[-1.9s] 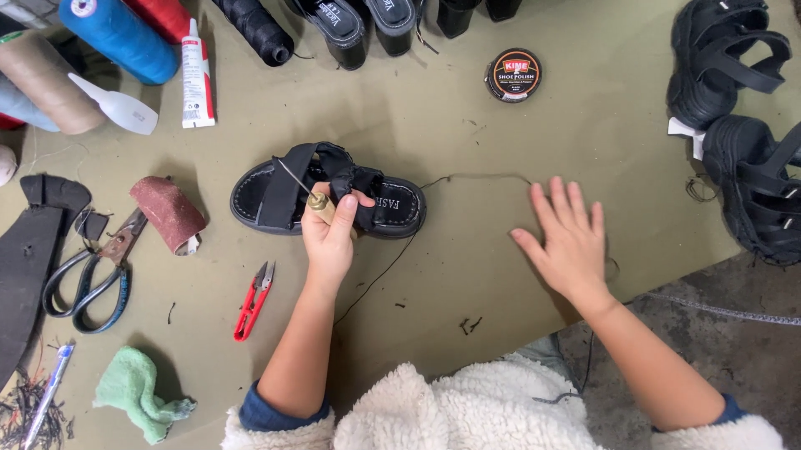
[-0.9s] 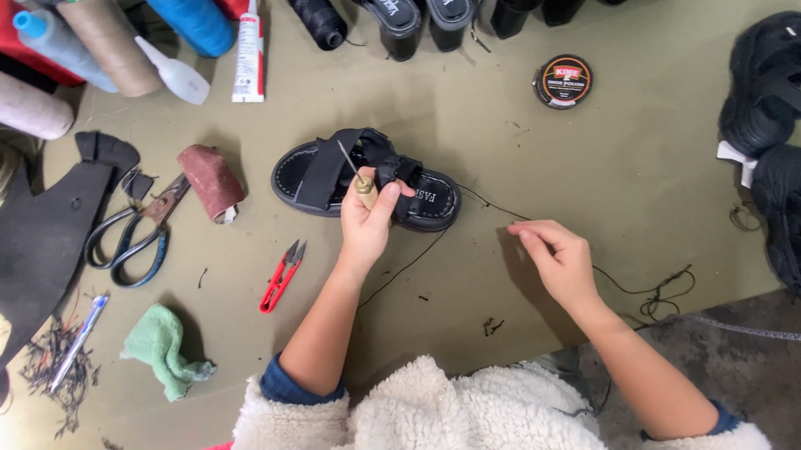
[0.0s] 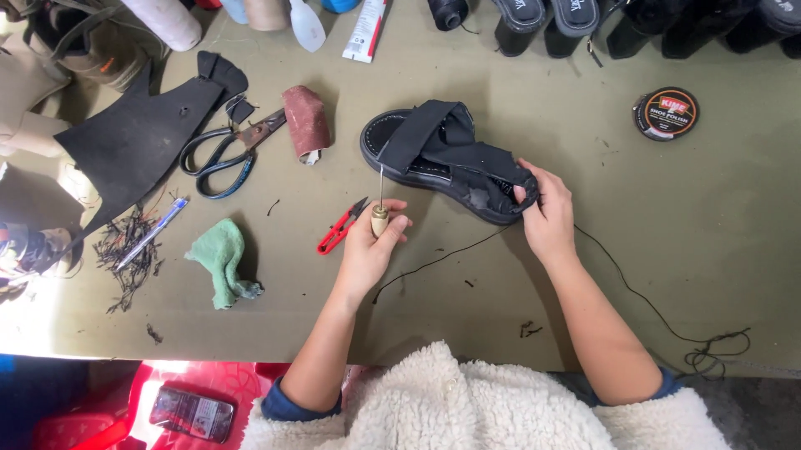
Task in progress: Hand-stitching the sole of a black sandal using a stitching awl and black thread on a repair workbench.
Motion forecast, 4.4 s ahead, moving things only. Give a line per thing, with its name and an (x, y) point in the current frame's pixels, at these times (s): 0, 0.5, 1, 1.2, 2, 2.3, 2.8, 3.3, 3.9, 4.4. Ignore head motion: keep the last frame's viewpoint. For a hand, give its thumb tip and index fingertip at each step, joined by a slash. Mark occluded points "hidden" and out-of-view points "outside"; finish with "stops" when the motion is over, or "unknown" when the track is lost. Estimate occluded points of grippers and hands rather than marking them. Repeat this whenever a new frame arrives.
black sandal with white stitching: (448, 159) (452, 156) (451, 159) (451, 157) (448, 151) (449, 151) (450, 150) (456, 149) (466, 151) (463, 153)
stitching awl with wooden handle: (380, 214) (503, 215) (444, 202) (443, 201) (443, 199) (443, 199) (444, 197) (438, 191) (513, 188) (493, 194)
long black thread: (619, 275) (619, 275) (537, 197) (599, 182) (618, 234) (620, 234) (626, 247) stops
left hand: (403, 219)/(404, 208) (493, 210)/(491, 202) (460, 203)/(458, 200) (462, 201)/(457, 198) (463, 201)/(458, 197) (462, 200)/(457, 198) (461, 200)/(459, 197) (461, 195)/(457, 192) (522, 202)/(509, 188) (491, 206)/(483, 195)
right hand: (518, 185)/(518, 166) (490, 237)/(513, 173) (540, 204)/(542, 196) (611, 171)/(609, 166) (518, 222)/(527, 222) (535, 230)/(551, 236) (789, 166)/(775, 137) (534, 227)/(543, 213) (508, 220)/(522, 171) (499, 227)/(520, 167)

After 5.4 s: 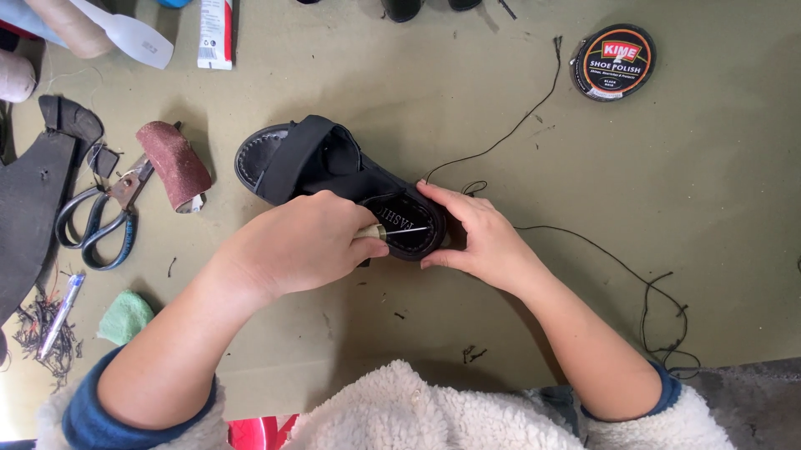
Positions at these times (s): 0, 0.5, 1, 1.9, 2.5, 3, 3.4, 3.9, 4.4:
black sandal with white stitching: (340, 179) (342, 173) (345, 170) (345, 174) (344, 175) (343, 175) (335, 194) (320, 215) (316, 216)
stitching awl with wooden handle: (379, 233) (390, 229) (403, 227) (412, 228) (419, 229) (413, 241) (408, 251) (397, 274) (398, 269)
long black thread: (582, 238) (582, 238) (582, 238) (582, 238) (582, 238) (582, 238) (549, 201) (506, 216) (592, 180)
left hand: (383, 245)/(370, 233) (392, 238)/(371, 245) (403, 233)/(363, 255) (413, 230)/(379, 255) (412, 227)/(386, 258) (420, 222)/(399, 255) (408, 266)/(383, 259) (398, 293)/(381, 281) (399, 279)/(373, 282)
right hand: (420, 268)/(422, 189) (421, 270)/(423, 191) (422, 273)/(424, 192) (418, 272)/(423, 193) (419, 272)/(424, 193) (419, 269)/(425, 194) (549, 157)/(544, 135) (494, 232)/(499, 229) (685, 168)/(653, 188)

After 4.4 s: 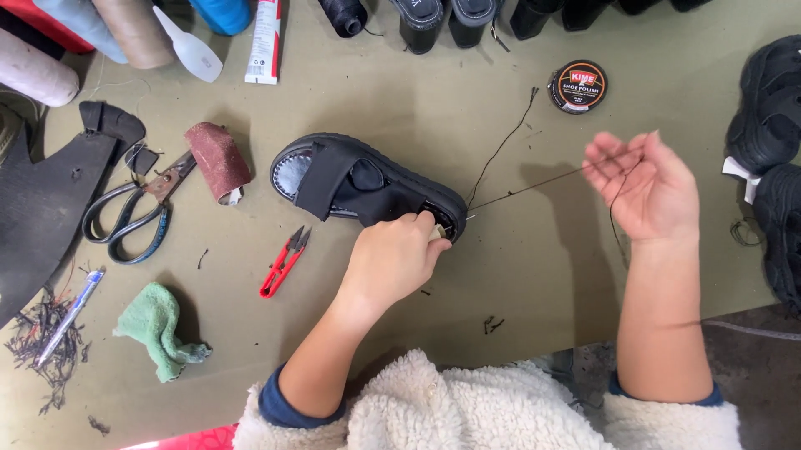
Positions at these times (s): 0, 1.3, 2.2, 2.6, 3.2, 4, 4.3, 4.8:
black sandal with white stitching: (369, 188) (373, 184) (374, 182) (374, 177) (396, 101) (346, 90) (340, 93) (336, 100)
stitching awl with wooden handle: (439, 231) (440, 229) (446, 218) (438, 209) (409, 133) (354, 122) (343, 129) (339, 146)
long black thread: (576, 171) (478, 210) (481, 198) (485, 187) (497, 203) (430, 103) (425, 108) (417, 115)
left hand: (440, 240)/(417, 245) (442, 242)/(425, 239) (450, 232)/(429, 231) (447, 224)/(425, 216) (406, 137)/(424, 144) (355, 139)/(366, 125) (341, 143)/(360, 139) (325, 156)/(365, 163)
right hand: (651, 133)/(633, 148) (476, 222)/(478, 211) (478, 210)/(479, 204) (487, 195)/(487, 187) (458, 92)/(459, 52) (385, 88)/(410, 39) (373, 91)/(394, 42) (362, 93)/(389, 53)

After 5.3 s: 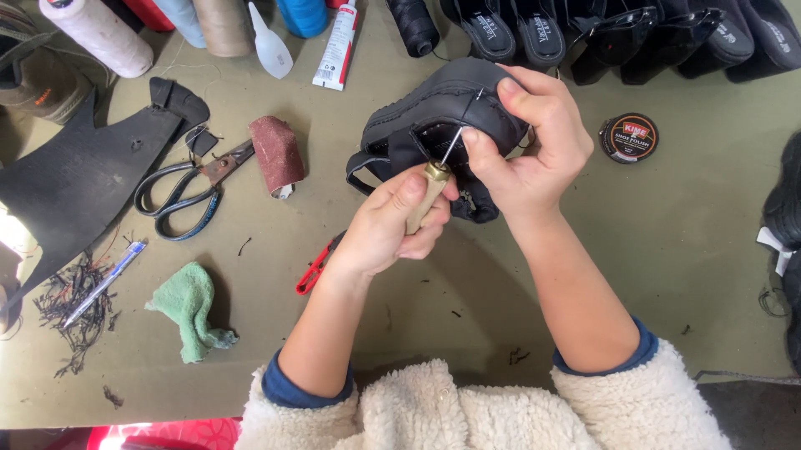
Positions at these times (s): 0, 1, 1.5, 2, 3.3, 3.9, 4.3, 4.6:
black sandal with white stitching: (436, 125) (473, 167) (481, 177) (481, 177) (468, 181) (477, 183) (474, 182) (483, 180)
stitching awl with wooden handle: (436, 175) (478, 211) (530, 208) (544, 208) (517, 156) (519, 159) (514, 166) (560, 189)
long black thread: (481, 95) (533, 162) (581, 233) (589, 233) (587, 211) (618, 198) (571, 221) (574, 226)
left hand: (417, 175)/(450, 200) (486, 224)/(475, 222) (540, 221)/(517, 214) (553, 224)/(530, 214) (523, 173)/(507, 167) (524, 176)/(502, 183) (514, 184)/(504, 173) (557, 201)/(563, 192)
right hand: (472, 125)/(503, 99) (556, 179)/(580, 181) (568, 197)/(581, 166) (577, 191)/(577, 181) (630, 207)/(617, 210) (716, 203)/(724, 193) (569, 222)/(568, 201) (583, 209)/(580, 212)

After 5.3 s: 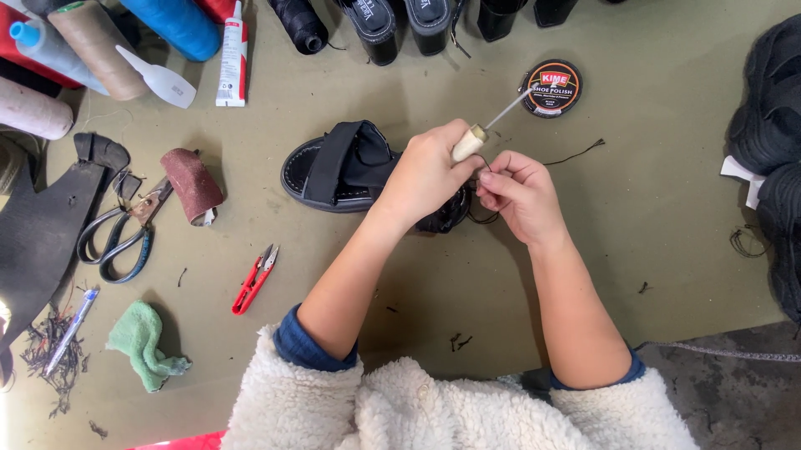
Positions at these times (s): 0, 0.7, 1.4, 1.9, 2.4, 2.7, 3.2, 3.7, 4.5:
black sandal with white stitching: (372, 172) (372, 172) (372, 172) (356, 186) (353, 183) (353, 184) (359, 189) (364, 192) (365, 191)
stitching awl with wooden handle: (474, 136) (446, 158) (420, 160) (405, 179) (405, 177) (407, 179) (414, 185) (419, 191) (406, 181)
long black thread: (483, 181) (480, 181) (475, 198) (470, 180) (461, 201) (477, 194) (486, 177) (480, 167) (473, 150)
left hand: (477, 164)/(469, 152) (459, 183)/(459, 174) (427, 172)/(420, 156) (405, 185)/(397, 185) (401, 182)/(397, 185) (401, 182)/(397, 184) (407, 192)/(400, 186) (416, 199)/(406, 194) (418, 196)/(402, 192)
right hand: (486, 177)/(489, 179) (488, 170)/(489, 171) (476, 199)/(485, 196) (502, 165)/(500, 178) (476, 207)/(475, 215) (505, 184)/(499, 191) (528, 147)/(517, 161) (546, 112)/(558, 113) (479, 163)/(476, 173)

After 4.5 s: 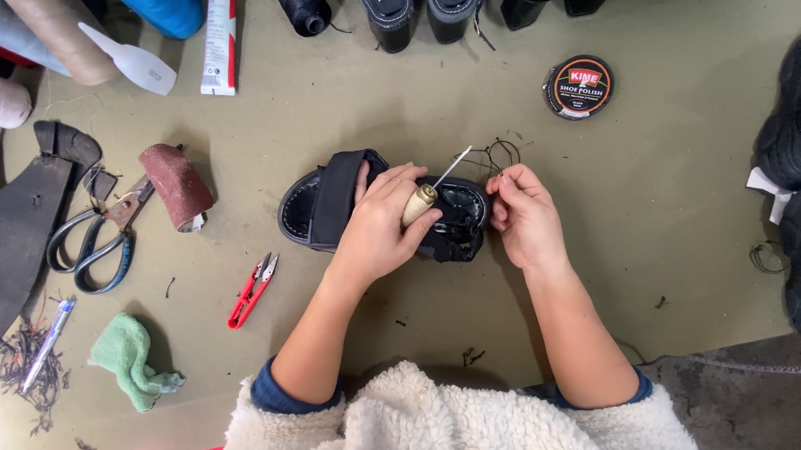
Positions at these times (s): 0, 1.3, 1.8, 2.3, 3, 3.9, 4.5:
black sandal with white stitching: (382, 209) (375, 215) (365, 224) stops
stitching awl with wooden handle: (425, 195) (429, 220) stops
long black thread: (498, 160) (514, 172) (532, 179) (523, 187) (523, 187) (507, 200) (548, 192)
left hand: (438, 213)/(419, 207) (432, 237)/(422, 226) (430, 245)/(420, 228) stops
right hand: (501, 173)/(498, 183) (553, 162)/(569, 111) (587, 151)/(580, 154) (578, 175)/(610, 118) (592, 124)/(588, 132) (515, 211)/(515, 211) (649, 157)/(658, 108)

